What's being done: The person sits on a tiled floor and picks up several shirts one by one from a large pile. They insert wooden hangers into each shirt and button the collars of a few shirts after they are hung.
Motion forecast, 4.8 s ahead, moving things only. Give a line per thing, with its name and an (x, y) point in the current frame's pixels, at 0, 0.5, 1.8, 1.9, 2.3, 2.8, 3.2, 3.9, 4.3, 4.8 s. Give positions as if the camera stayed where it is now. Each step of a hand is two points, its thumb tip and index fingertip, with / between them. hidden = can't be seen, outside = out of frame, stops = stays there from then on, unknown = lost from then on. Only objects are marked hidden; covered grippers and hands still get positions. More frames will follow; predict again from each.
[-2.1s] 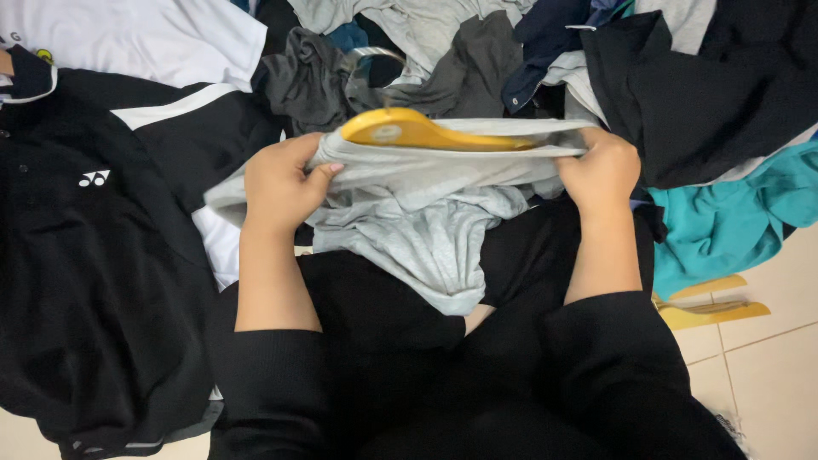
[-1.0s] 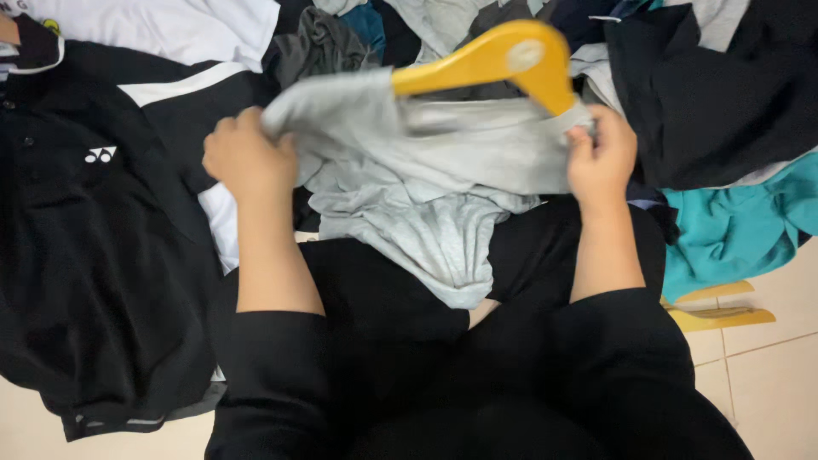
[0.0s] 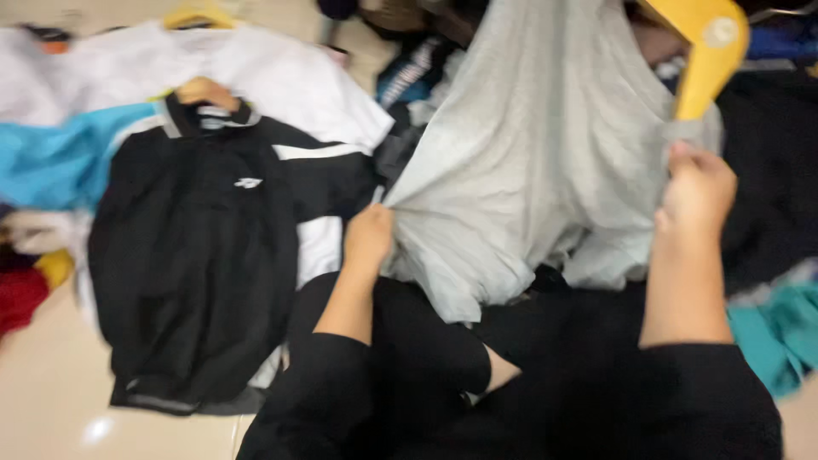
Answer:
light grey crew-neck T-shirt: (524, 166) (255, 211) (203, 244) stops
yellow wooden hanger: (713, 36) (415, 14) (273, 108) stops
dark grey T-shirt: (403, 141) hidden (453, 210) (448, 213) (479, 237) (467, 227) (466, 215) (514, 253) (486, 268) (469, 261)
left hand: (388, 223)/(390, 235) outside (313, 289)/(301, 292) (350, 251)/(332, 252) (485, 169)/(499, 174) (473, 228)/(473, 224) (478, 227)/(464, 220) (463, 212)/(497, 210) (449, 241)/(468, 247) (433, 238)/(440, 238)
right hand: (675, 161)/(674, 170) (455, 105)/(440, 85) (490, 260)/(490, 236) (494, 251)/(492, 247) (504, 298)/(506, 291) (502, 260)/(506, 236) (486, 259)/(487, 258) (663, 228)/(637, 233) (761, 276)/(765, 277) (674, 459)/outside

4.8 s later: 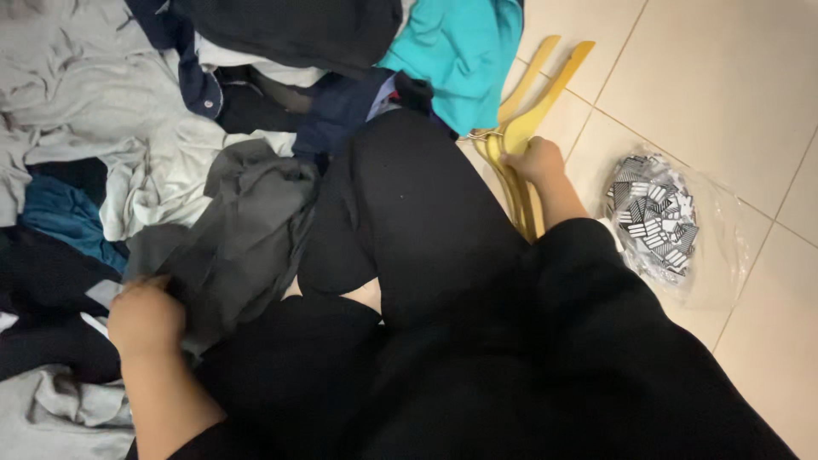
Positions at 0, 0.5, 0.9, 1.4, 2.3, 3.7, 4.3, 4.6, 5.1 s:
dark grey T-shirt: (236, 243) (224, 232) (226, 233) (234, 228) (227, 235) (244, 229) (226, 241) (241, 245) (208, 226)
yellow wooden hanger: (518, 138) (584, 122) (531, 104) (455, 111) (146, 201) (71, 238) (53, 263) (102, 250) (144, 98)
left hand: (161, 309)/(173, 289) (145, 310)/(129, 280) (135, 311)/(111, 273) (131, 314)/(111, 270) (86, 325)/(25, 309) (55, 321)/(31, 318) (51, 325)/(28, 323) (86, 316)/(58, 313) outside
right hand: (502, 164)/(533, 157) (578, 144)/(604, 135) (527, 154)/(530, 137) (442, 143)/(467, 144) (164, 227)/(170, 208) (263, 140)/(276, 124) (234, 157)/(214, 125) (226, 179)/(214, 166) (263, 130)/(258, 119)

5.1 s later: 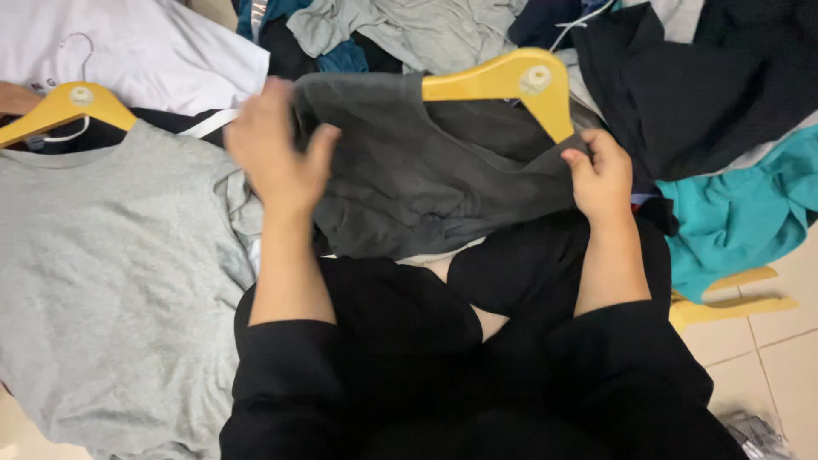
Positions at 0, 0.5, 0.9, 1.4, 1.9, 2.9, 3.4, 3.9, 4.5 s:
dark grey T-shirt: (422, 172) (436, 189) (433, 193) (429, 197) (426, 65) (101, 296) (118, 291) stops
yellow wooden hanger: (530, 77) (456, 87) (452, 94) (451, 109) outside outside (77, 110) stops
light grey V-neck T-shirt: (422, 32) (422, 32) (422, 32) (422, 32) (422, 32) (422, 32) (422, 32) (424, 66) (437, 208)
left hand: (332, 134)/(289, 95) (347, 146)/(336, 122) (335, 143)/(336, 123) (323, 145)/(331, 114) (356, 179)/(327, 151) (58, 439)/(7, 452) (211, 306)/(201, 295) (388, 188)/(386, 184) (393, 193)/(353, 153)
right hand: (570, 159)/(575, 150) (541, 160)/(582, 140) (572, 150)/(573, 154) (538, 167)/(547, 147) (573, 113)/(582, 112) (106, 149)/(118, 148) (344, 147)/(354, 135) (444, 173)/(446, 174) (466, 180)/(473, 172)

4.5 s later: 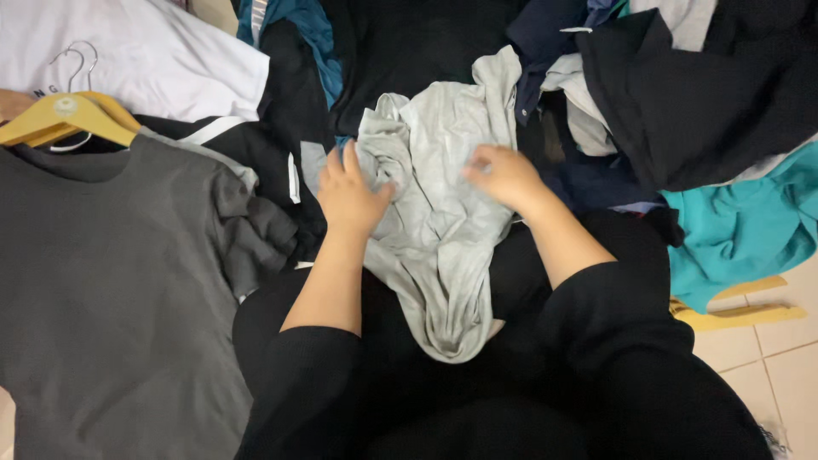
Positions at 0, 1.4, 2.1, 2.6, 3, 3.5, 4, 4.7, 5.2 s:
light grey V-neck T-shirt: (435, 211) (452, 225) (445, 220) (438, 225) (447, 227) (441, 237) (430, 229) (423, 222) (434, 216)
pale wooden hanger: (693, 319) (693, 319) (693, 329) (782, 355) outside (699, 242) (427, 149) (387, 137) (377, 142)
left hand: (391, 195)/(350, 155) (383, 210)/(389, 198) (401, 251)/(427, 211) (386, 221)/(386, 221) (384, 219)/(396, 197) (392, 212)/(401, 176) (362, 227)/(345, 160) (354, 179)/(336, 155) (348, 182)/(330, 165)
right hand: (465, 182)/(472, 173) (580, 151)/(585, 134) (664, 348)/(683, 358) (739, 372)/(773, 382) outside (719, 286)/(722, 281) (449, 181)/(462, 179) (474, 183)/(481, 186) (590, 164)/(575, 152)

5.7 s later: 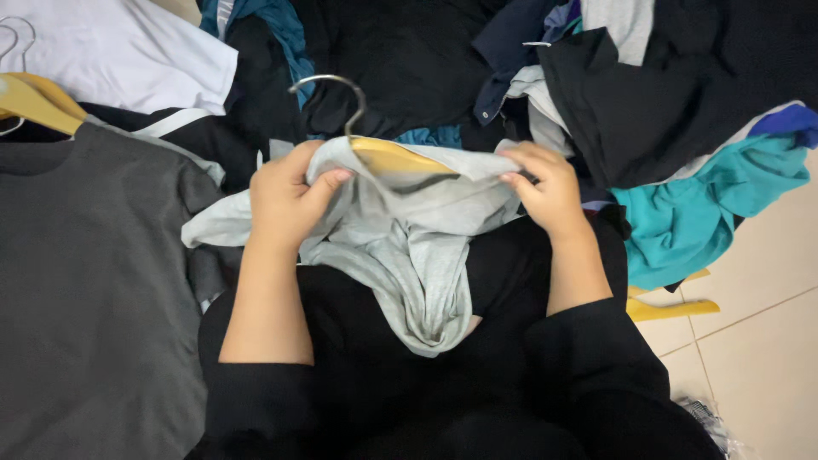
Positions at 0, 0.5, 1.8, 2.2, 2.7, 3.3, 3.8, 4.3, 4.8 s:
light grey V-neck T-shirt: (403, 230) (408, 228) (149, 163) (67, 315) (71, 323) stops
pale wooden hanger: (377, 155) (424, 132) outside outside stops
black T-shirt with white print: (396, 57) (396, 57) (396, 57) (396, 57) (396, 57) (390, 64) (399, 102) (419, 221) (417, 223)
left hand: (350, 177)/(336, 161) (365, 179)/(356, 148) outside outside (325, 162)/(316, 137) (328, 159)/(321, 158) (320, 150)/(307, 149) (363, 200)/(352, 171) (369, 191)/(363, 155)
right hand: (501, 181)/(505, 152) (488, 186)/(508, 179) (237, 140)/(198, 106) (85, 154)/(91, 108) (411, 156)/(414, 149) (386, 155)/(392, 117) (402, 237)/(409, 243) (430, 199)/(434, 197) (423, 133)/(426, 109)

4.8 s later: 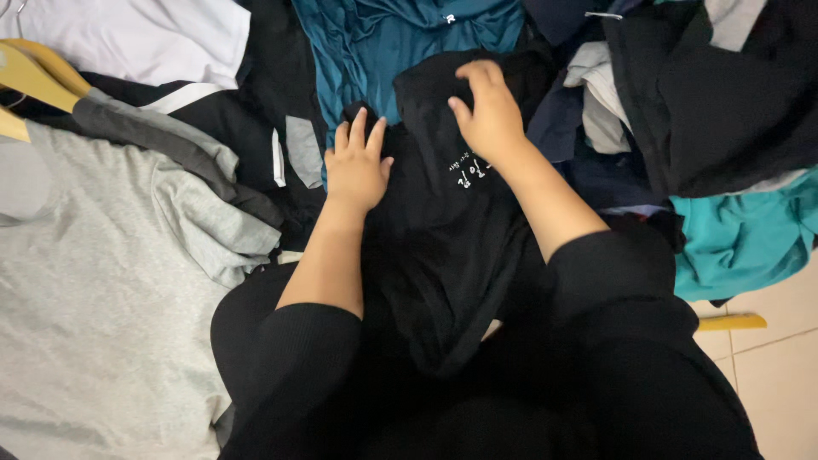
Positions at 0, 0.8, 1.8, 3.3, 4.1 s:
black T-shirt with white print: (441, 211) (461, 265) (446, 261) (277, 332) outside
yellow wooden hanger: (718, 323) (718, 323) (731, 360) (443, 143) (462, 225)
left hand: (391, 173)/(386, 132) (367, 176)/(376, 159) (331, 190)/(312, 184) (333, 140)/(327, 111) (435, 222)/(438, 180)
right hand: (455, 110)/(461, 82) (670, 262)/(684, 251) (699, 381)/(710, 380) (478, 155)/(489, 169) (462, 209)/(475, 201)

